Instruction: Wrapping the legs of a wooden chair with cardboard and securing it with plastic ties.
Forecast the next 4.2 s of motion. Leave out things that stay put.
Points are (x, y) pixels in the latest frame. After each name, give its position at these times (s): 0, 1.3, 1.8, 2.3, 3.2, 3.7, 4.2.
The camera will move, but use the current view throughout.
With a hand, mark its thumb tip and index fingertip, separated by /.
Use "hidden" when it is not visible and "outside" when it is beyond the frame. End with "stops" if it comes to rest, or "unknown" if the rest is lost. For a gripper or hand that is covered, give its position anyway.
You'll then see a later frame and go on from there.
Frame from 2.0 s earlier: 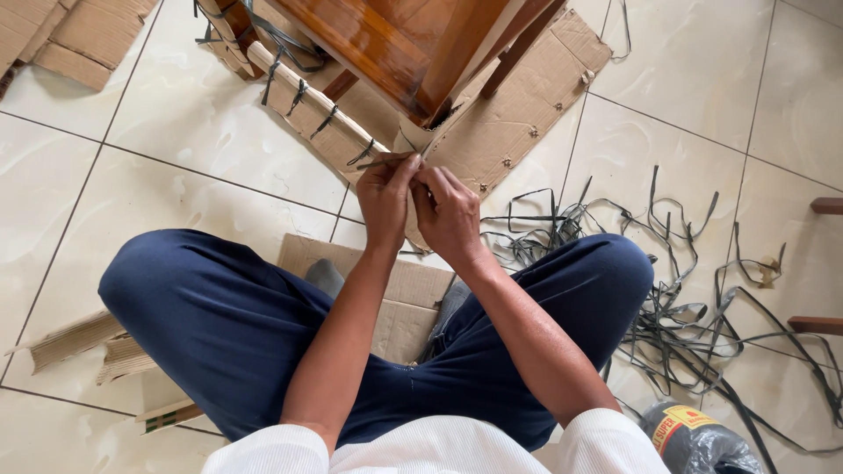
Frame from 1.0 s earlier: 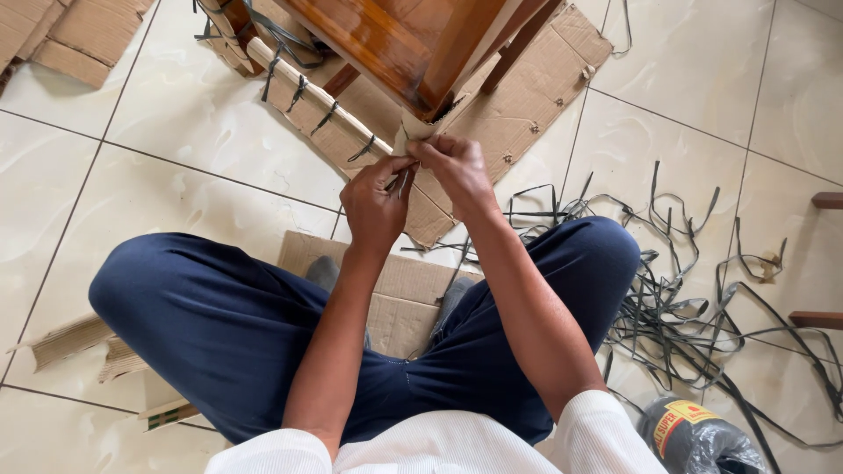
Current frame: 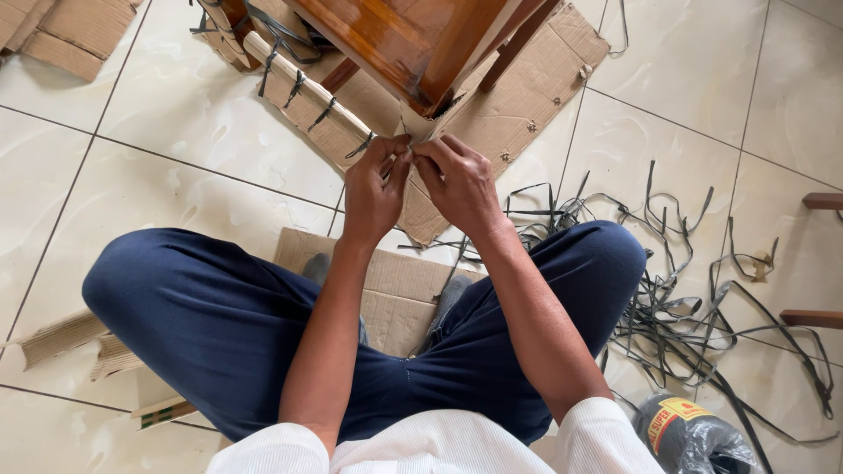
left hand: (408, 153)/(407, 144) (399, 153)/(404, 141) (401, 161)/(398, 156) (387, 137)/(387, 137) (403, 152)/(404, 149) (415, 158)/(411, 154) (414, 150)/(411, 142)
right hand: (417, 158)/(415, 149) (421, 155)/(420, 147) (426, 158)/(424, 149) (440, 138)/(447, 138) (434, 146)/(426, 140) (428, 152)/(419, 141) (417, 150)/(420, 141)

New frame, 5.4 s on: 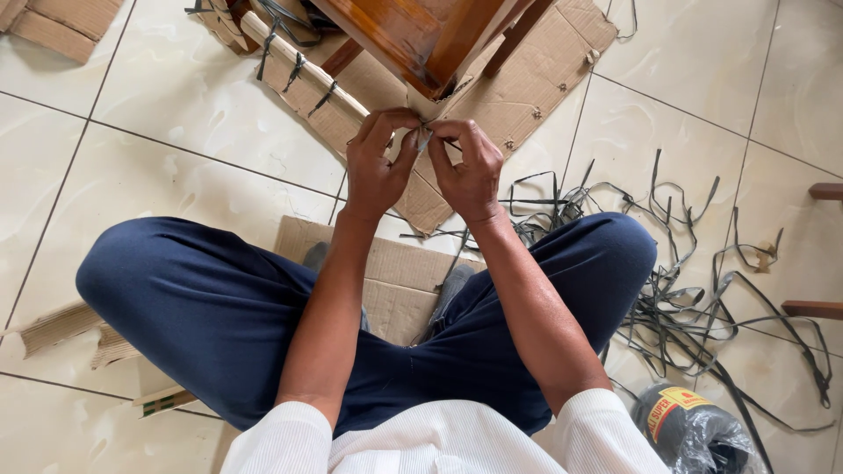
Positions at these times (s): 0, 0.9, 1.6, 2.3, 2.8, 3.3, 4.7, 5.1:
left hand: (415, 132)/(413, 121) (414, 129)/(416, 120) (416, 129)/(412, 120) (398, 115)/(401, 123) (391, 98)/(397, 107) (381, 97)/(390, 102) (494, 228)/(487, 229) (498, 227)/(491, 228)
right hand: (433, 134)/(440, 130) (430, 135)/(430, 120) (426, 135)/(421, 125) (431, 133)/(432, 121) (437, 133)/(445, 122) (438, 151)/(440, 146) (581, 228)/(598, 229) (593, 222)/(599, 214)

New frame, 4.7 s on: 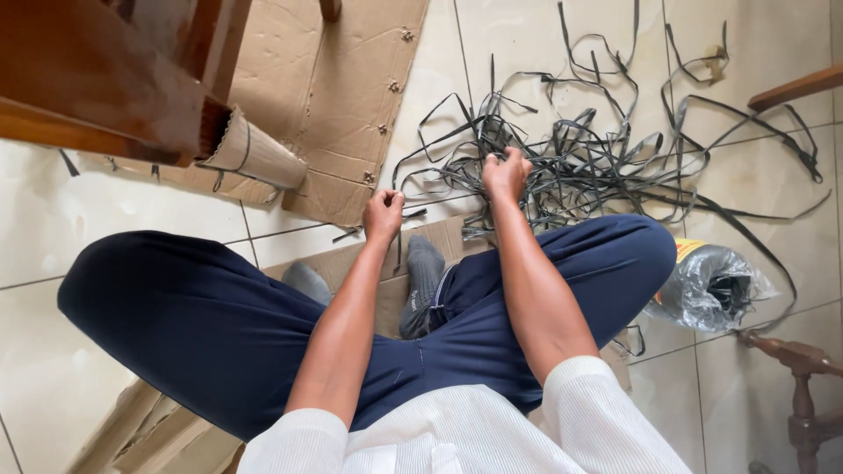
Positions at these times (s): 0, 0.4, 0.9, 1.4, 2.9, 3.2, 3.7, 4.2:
black plastic tie: (396, 184) (399, 182) (389, 178) (376, 168) (365, 139) (346, 134) (265, 133) (246, 134)
left hand: (402, 193)/(397, 196) (404, 191)/(400, 193) (378, 161)/(388, 157) (328, 152)/(333, 157) (255, 209)/(154, 179) (254, 174)/(192, 137) (276, 189)/(240, 141) (275, 180)/(255, 141)
right hand: (491, 155)/(510, 148) (499, 145)/(504, 132) (395, 188)/(390, 179) (414, 177)/(420, 181) (372, 136)/(367, 146) (354, 129)/(349, 136) (260, 134)/(255, 125) (217, 210)/(218, 138)

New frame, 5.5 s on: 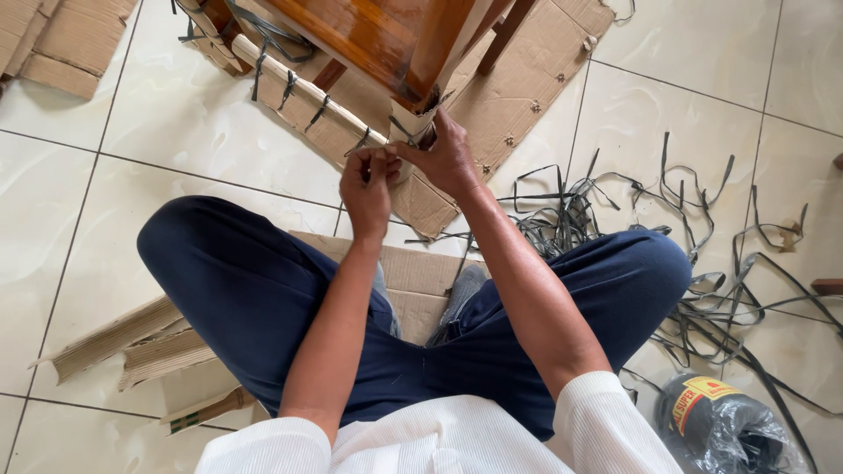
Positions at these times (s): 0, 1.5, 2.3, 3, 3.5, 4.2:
black plastic tie: (382, 153) (403, 165) (401, 162) (396, 150) (401, 146) (395, 140)
left hand: (381, 152)/(387, 153) (401, 171)/(404, 171) (392, 171)/(397, 166) (388, 163)/(393, 153) (387, 145)/(398, 148) (389, 152)/(391, 149)
right hand: (392, 146)/(411, 108) (402, 199)/(399, 194) (409, 158)/(414, 158) (405, 160)/(401, 151) (408, 156)/(408, 151) (406, 153)/(405, 146)

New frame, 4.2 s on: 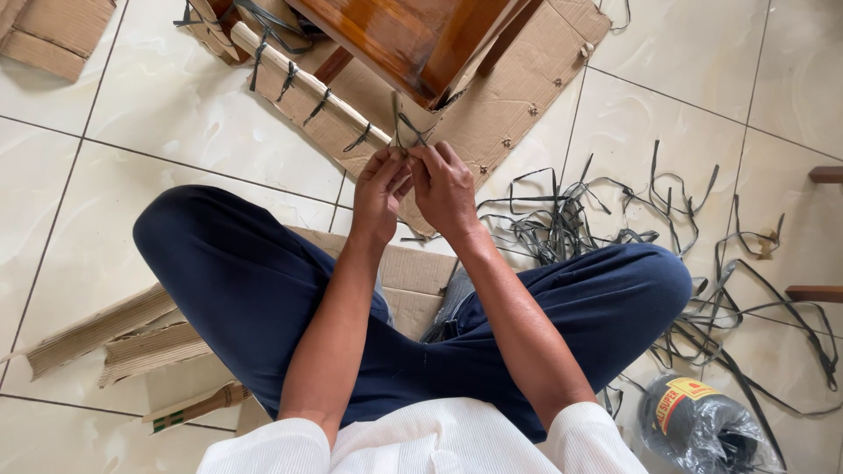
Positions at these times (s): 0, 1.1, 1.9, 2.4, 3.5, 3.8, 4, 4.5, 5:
left hand: (394, 156)/(396, 154) (387, 156)/(383, 153) (380, 144)/(377, 146) (402, 173)/(398, 170) (403, 145)/(405, 150) (402, 144)/(406, 152) (403, 143)/(406, 154) (401, 148)/(403, 155) (399, 154)/(401, 150)
right hand: (414, 159)/(413, 152) (424, 158)/(427, 153) (434, 154)/(435, 150) (415, 164)/(410, 153) (413, 163)/(415, 156) (413, 160)/(425, 158) (413, 158)/(422, 157) (412, 159)/(414, 149) (410, 162)/(411, 155)

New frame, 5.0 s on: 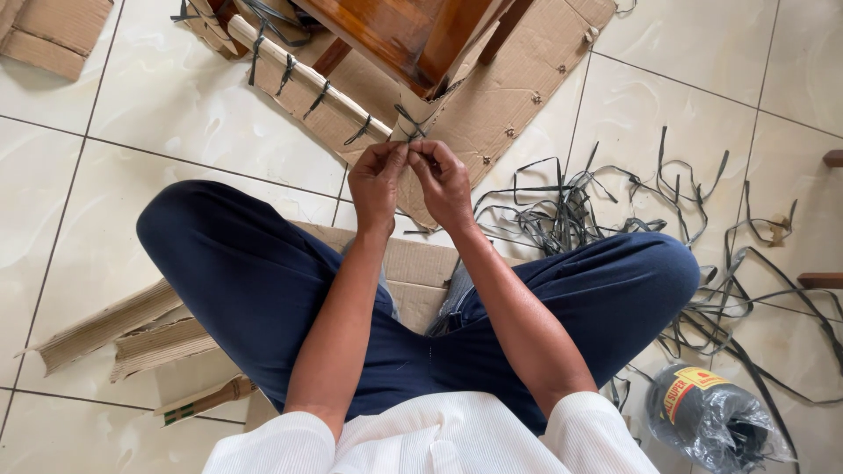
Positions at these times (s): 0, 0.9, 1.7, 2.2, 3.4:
black plastic tie: (407, 142) (411, 140) (423, 156) (419, 144) (419, 144)
left hand: (400, 149)/(402, 145) (395, 129)/(397, 136) (417, 138)/(416, 141) (480, 179)/(474, 180) (510, 250)/(503, 248)
right hand: (412, 156)/(412, 149) (418, 156)/(421, 152) (425, 171)/(430, 168) (454, 190)/(455, 187) (565, 243)/(566, 238)

